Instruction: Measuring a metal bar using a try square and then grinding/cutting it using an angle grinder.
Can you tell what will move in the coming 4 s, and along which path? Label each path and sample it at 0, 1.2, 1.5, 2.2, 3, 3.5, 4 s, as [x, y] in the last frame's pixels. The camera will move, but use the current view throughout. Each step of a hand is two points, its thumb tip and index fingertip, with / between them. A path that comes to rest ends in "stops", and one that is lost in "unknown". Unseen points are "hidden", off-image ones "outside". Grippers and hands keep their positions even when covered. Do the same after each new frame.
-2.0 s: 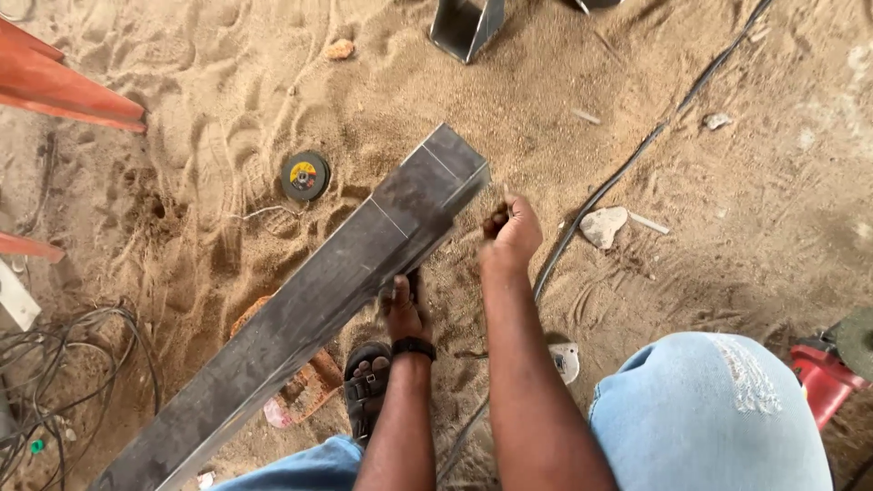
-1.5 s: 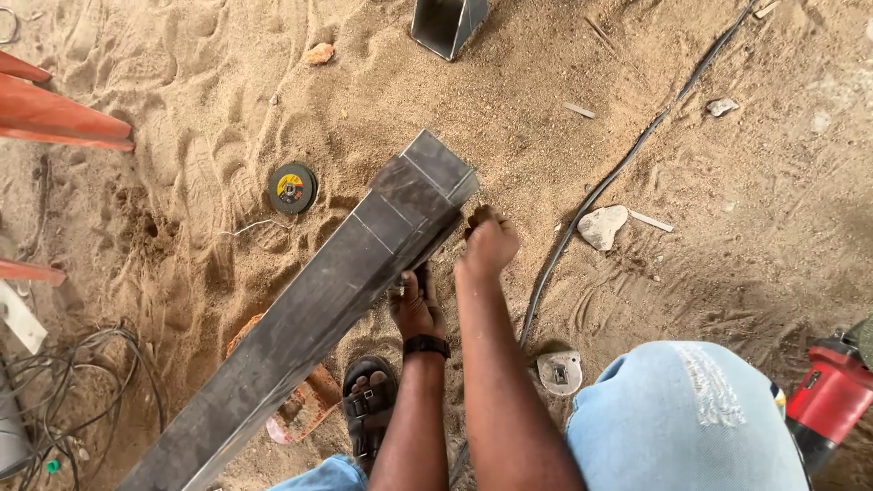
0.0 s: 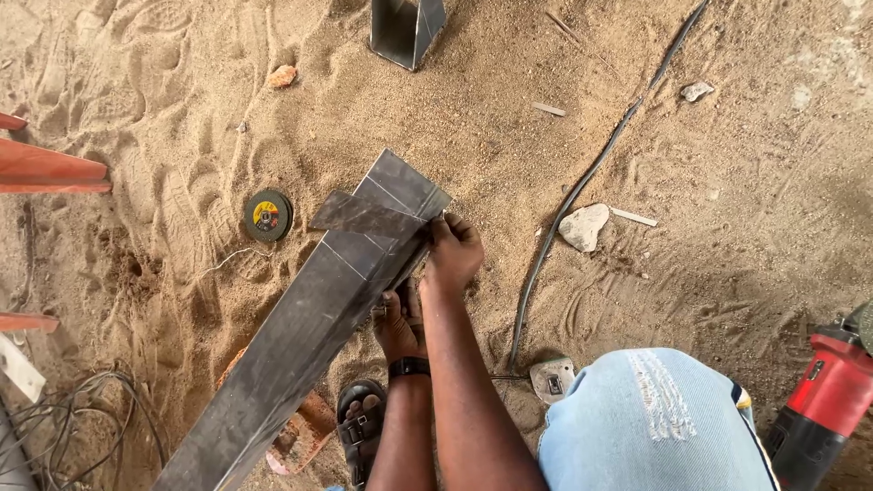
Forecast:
metal try square: [396, 229] [402, 226] [403, 227] [402, 219] [340, 231] [207, 162] outside
left hand: [388, 293]/[390, 294] [391, 291]/[393, 296] [392, 293]/[393, 292] [394, 290]/[394, 300] [368, 311]/[388, 298] [160, 275]/[205, 278] outside
right hand: [436, 223]/[441, 219] [451, 226]/[447, 226] [446, 227]/[445, 225] [430, 219]/[431, 218] [448, 136]/[439, 123] [380, 226]/[407, 228] outside

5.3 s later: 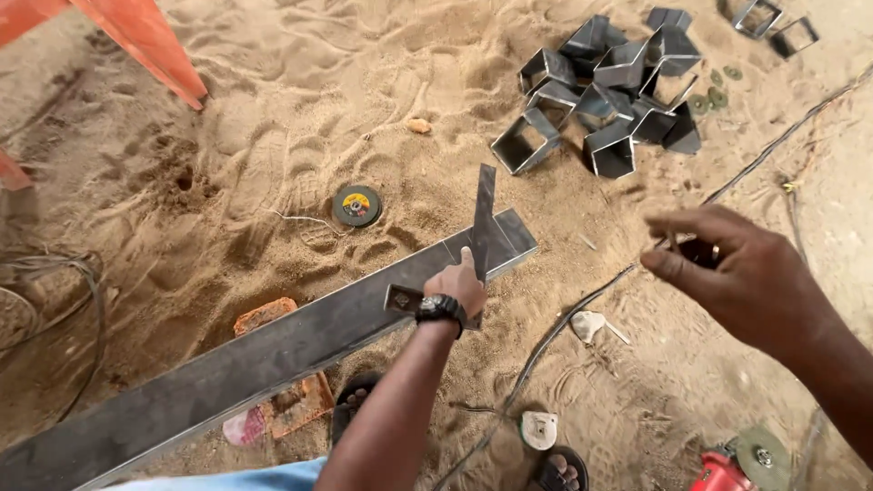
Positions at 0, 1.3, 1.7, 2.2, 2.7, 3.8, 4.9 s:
white marking chalk: [672, 243] [646, 248] [635, 251] [634, 250] [632, 251] [510, 209] [502, 211]
left hand: [472, 284]/[462, 249] [487, 283]/[466, 244] stops
right hand: [656, 263]/[657, 240] [637, 241]/[634, 218] [621, 241]/[624, 224] [622, 246]/[623, 225] [619, 250]/[617, 228] [512, 211]/[513, 208] [502, 212]/[504, 210]

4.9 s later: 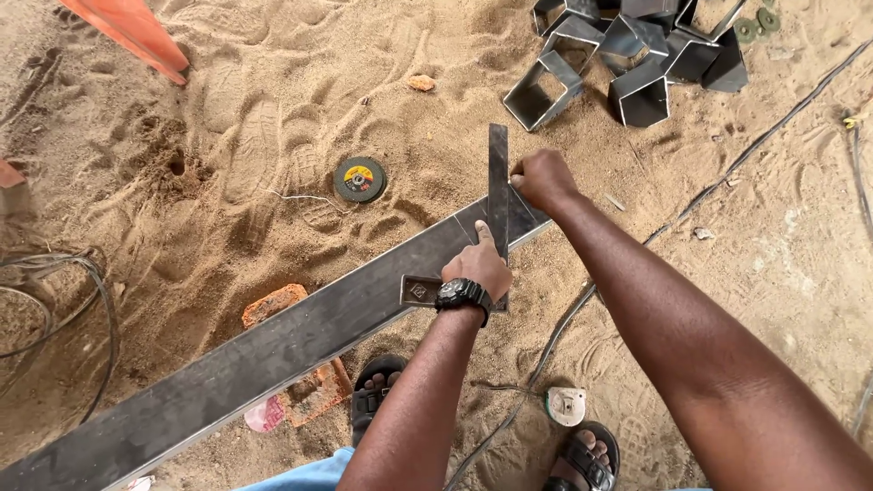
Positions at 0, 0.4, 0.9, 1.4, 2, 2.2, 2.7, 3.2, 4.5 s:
right hand: [512, 183]/[513, 180] [513, 189]/[518, 190] [526, 258]/[520, 258] [520, 183]/[523, 181] [519, 188]/[519, 183] [520, 188]/[519, 184] [516, 187]/[515, 182] [503, 192]/[511, 192] [514, 192]/[517, 188]

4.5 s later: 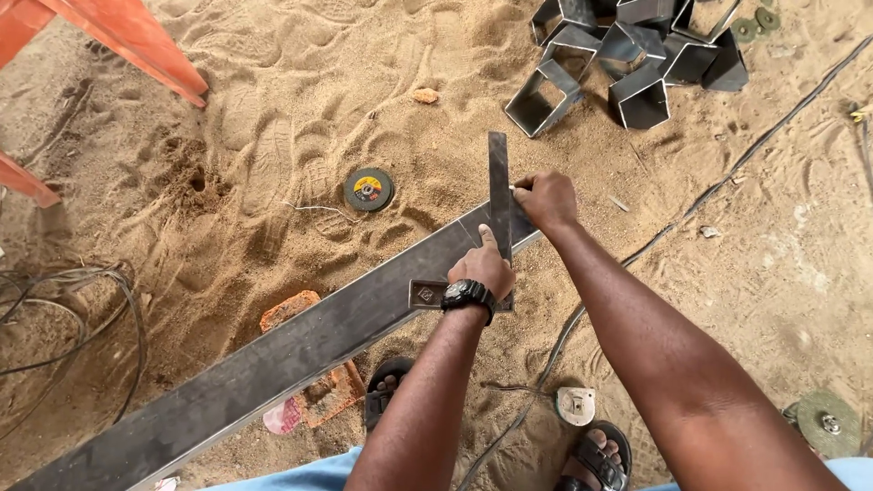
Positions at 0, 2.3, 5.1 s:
metal try square: [501, 221] [700, 285] hidden
long square steel tube: [252, 372] [252, 372] [326, 390]
red and black angle grinder: [824, 427] [824, 427] [592, 172]
right hand: [515, 193]/[517, 189] [676, 305]/[663, 311] [588, 239]/[603, 247]

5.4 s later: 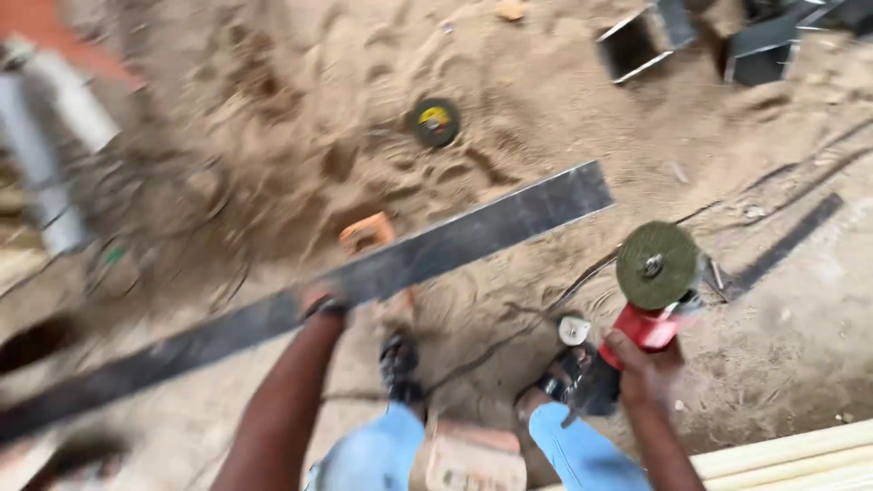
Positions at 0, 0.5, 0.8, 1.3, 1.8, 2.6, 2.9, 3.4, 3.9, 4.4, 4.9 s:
red and black angle grinder: [638, 331] [668, 387] [622, 399] [549, 397] [589, 380] [579, 351] [580, 347] [595, 352] [578, 328] [578, 319] [577, 317]
left hand: [367, 304]/[357, 276] outside/[592, 447] outside/[547, 456] [467, 469]/[458, 427] outside/[512, 437] [552, 456]/[542, 403] [553, 451]/[534, 406] [555, 448]/[544, 391] [580, 340]/[571, 327] [578, 330]/[568, 320] [580, 327]/[570, 319]
right hand: [607, 332]/[631, 314] [630, 395]/[653, 365] [591, 406]/[601, 396] [526, 414]/[545, 403] [563, 396]/[570, 374] [556, 355]/[562, 346] [556, 352]/[561, 344] [568, 352]/[583, 339] [556, 338]/[562, 336] [561, 331]/[566, 338] [560, 328]/[565, 334]

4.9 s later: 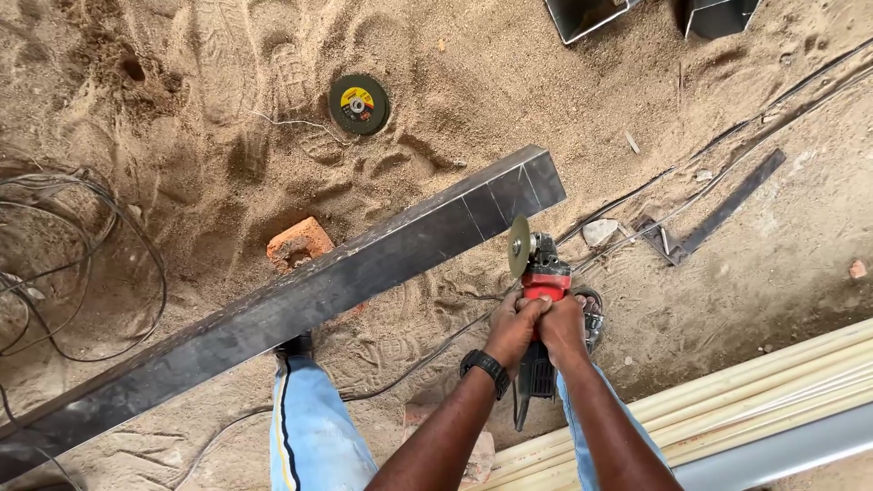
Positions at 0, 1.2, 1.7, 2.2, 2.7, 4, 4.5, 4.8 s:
red and black angle grinder: [544, 289] [546, 285] [548, 286] [554, 284] [560, 283] [567, 264] stops
left hand: [549, 302]/[535, 291] [547, 298]/[528, 286] [549, 301]/[535, 293] [565, 301]/[537, 297] [584, 314]/[550, 302] [577, 363]/[561, 321] [572, 349]/[551, 300] [573, 348]/[550, 300]
right hand: [525, 300]/[531, 305] [524, 297]/[532, 294] [529, 298]/[536, 302] [533, 300]/[539, 299] [538, 292]/[543, 293] [549, 274]/[556, 273] stops

